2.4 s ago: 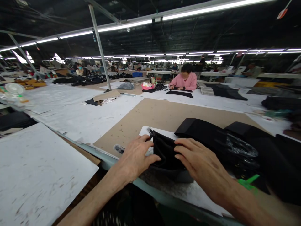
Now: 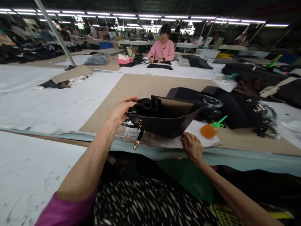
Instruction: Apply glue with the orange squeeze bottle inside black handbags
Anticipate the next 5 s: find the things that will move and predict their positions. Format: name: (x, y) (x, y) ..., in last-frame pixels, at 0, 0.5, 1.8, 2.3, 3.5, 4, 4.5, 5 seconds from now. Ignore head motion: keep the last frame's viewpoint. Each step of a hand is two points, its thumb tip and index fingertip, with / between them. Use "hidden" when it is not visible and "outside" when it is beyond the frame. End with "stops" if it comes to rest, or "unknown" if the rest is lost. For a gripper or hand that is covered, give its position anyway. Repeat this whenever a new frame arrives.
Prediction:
black handbag with plastic-wrapped handles: (162, 117) (163, 115) (155, 116) (161, 118) (192, 146) (153, 125) (141, 139) (151, 97)
left hand: (139, 105)/(141, 100) (135, 101)/(136, 98) (133, 99)/(133, 97) (136, 103)/(134, 101) (164, 146)/(178, 146) (129, 157)/(133, 139) (143, 60)/(140, 74) (168, 94)/(165, 104)
right hand: (183, 138)/(182, 133) (182, 138)/(182, 133) (185, 138)/(184, 133) (185, 139)/(183, 134) (186, 119)/(185, 123) (185, 120)/(185, 108) (174, 129)/(174, 119) (166, 128)/(158, 117)

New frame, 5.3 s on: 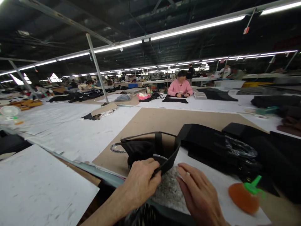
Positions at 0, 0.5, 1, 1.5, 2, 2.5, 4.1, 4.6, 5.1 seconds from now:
black handbag with plastic-wrapped handles: (150, 154) (144, 160) (148, 170) (150, 168) (153, 163) (154, 163) (159, 152) (152, 152) (144, 152)
orange glue bottle with green nozzle: (244, 198) (244, 198) (244, 198) (244, 198) (244, 198) (244, 198) (244, 196) (247, 191) (256, 192)
left hand: (158, 173)/(158, 180) (140, 155)/(139, 161) (118, 151)/(116, 152) (138, 149)/(130, 142) (139, 148)/(135, 146) (137, 143)/(139, 142) (166, 135)/(166, 132) unknown
right hand: (180, 177)/(174, 169) (160, 160)/(163, 163) (167, 177)/(166, 185) (167, 169)/(166, 175) (167, 168)/(168, 174) (165, 169)/(165, 176) (246, 210)/(244, 187) (249, 200)/(245, 185) (274, 188)/(244, 180)

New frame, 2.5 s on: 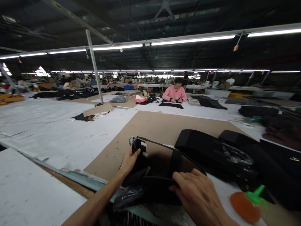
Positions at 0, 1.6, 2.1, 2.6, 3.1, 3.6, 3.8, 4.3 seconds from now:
black handbag with plastic-wrapped handles: (160, 173) (165, 160) (159, 160) (152, 161) (141, 183) (145, 173) (145, 175) (146, 177)
orange glue bottle with green nozzle: (245, 207) (247, 206) (252, 201) (266, 205) (225, 174) (220, 148) (215, 147) (208, 144)
left hand: (140, 149)/(141, 148) (172, 141)/(170, 139) unknown
right hand: (175, 181)/(176, 189) (249, 221)/(245, 196) (253, 211)/(247, 195) (282, 200)/(250, 190) (231, 174)/(216, 162) (225, 145)/(219, 137) (218, 144)/(216, 137) (208, 146)/(211, 132)

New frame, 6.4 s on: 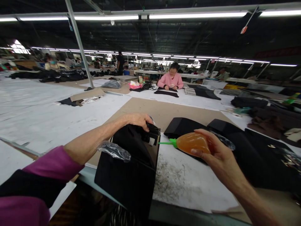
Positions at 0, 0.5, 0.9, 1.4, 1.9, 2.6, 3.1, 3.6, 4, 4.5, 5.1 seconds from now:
black handbag with plastic-wrapped handles: (129, 168) (130, 169) (131, 165) (133, 164) (129, 150) (123, 152) (122, 155) (121, 160) (118, 164) stops
orange glue bottle with green nozzle: (192, 144) (188, 160) (186, 172) (184, 186) (191, 184) (175, 155) (169, 144) (168, 152) (168, 155) (167, 161) (166, 175)
left hand: (146, 132)/(151, 133) (147, 133)/(152, 135) (148, 134)/(153, 136) (148, 136)/(153, 136) (148, 122)/(152, 124) (137, 133)/(142, 132) (134, 138)/(142, 137) (130, 146)/(140, 144) (125, 154)/(139, 148) (123, 157)/(137, 151) (124, 157)/(136, 151)
right hand: (192, 148)/(195, 132) (187, 164)/(189, 147) (185, 177)/(185, 160) (183, 193)/(182, 172) (196, 182)/(190, 169) (176, 154)/(179, 147) (167, 146)/(172, 137) (167, 153)/(170, 145) (167, 155)/(170, 148) (167, 161)/(169, 153) (167, 177)/(168, 166)

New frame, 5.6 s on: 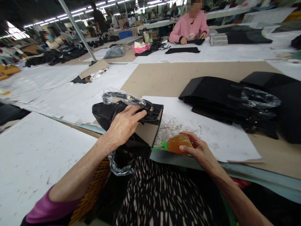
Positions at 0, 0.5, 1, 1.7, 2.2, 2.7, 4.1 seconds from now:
orange glue bottle with green nozzle: (179, 144) (179, 152) (182, 150) (183, 150) (181, 154) (179, 147) (179, 116)
left hand: (136, 118)/(147, 113) (137, 117)/(147, 112) (138, 117)/(147, 113) (139, 117)/(147, 112) (139, 117)/(148, 112) (139, 115)/(148, 111) (137, 112)/(147, 110)
right hand: (181, 146)/(181, 135) (182, 155)/(182, 143) (184, 149)/(184, 141) (185, 150)/(186, 142) (183, 153)/(183, 144) (180, 151)/(184, 139) (176, 120)/(180, 110)

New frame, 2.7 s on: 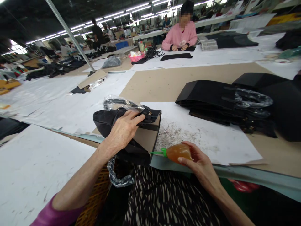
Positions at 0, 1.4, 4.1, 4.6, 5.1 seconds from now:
black handbag with plastic-wrapped handles: (129, 134) (128, 136) (127, 109) (137, 127) (134, 128)
orange glue bottle with green nozzle: (179, 153) (176, 121) hidden hidden (274, 153)
left hand: (136, 123)/(145, 118) (134, 120)/(144, 117) (156, 125)/(163, 124) (157, 190)/(167, 172) (162, 113)/(154, 116)
right hand: (179, 157)/(183, 144) (173, 126)/(177, 115) unknown

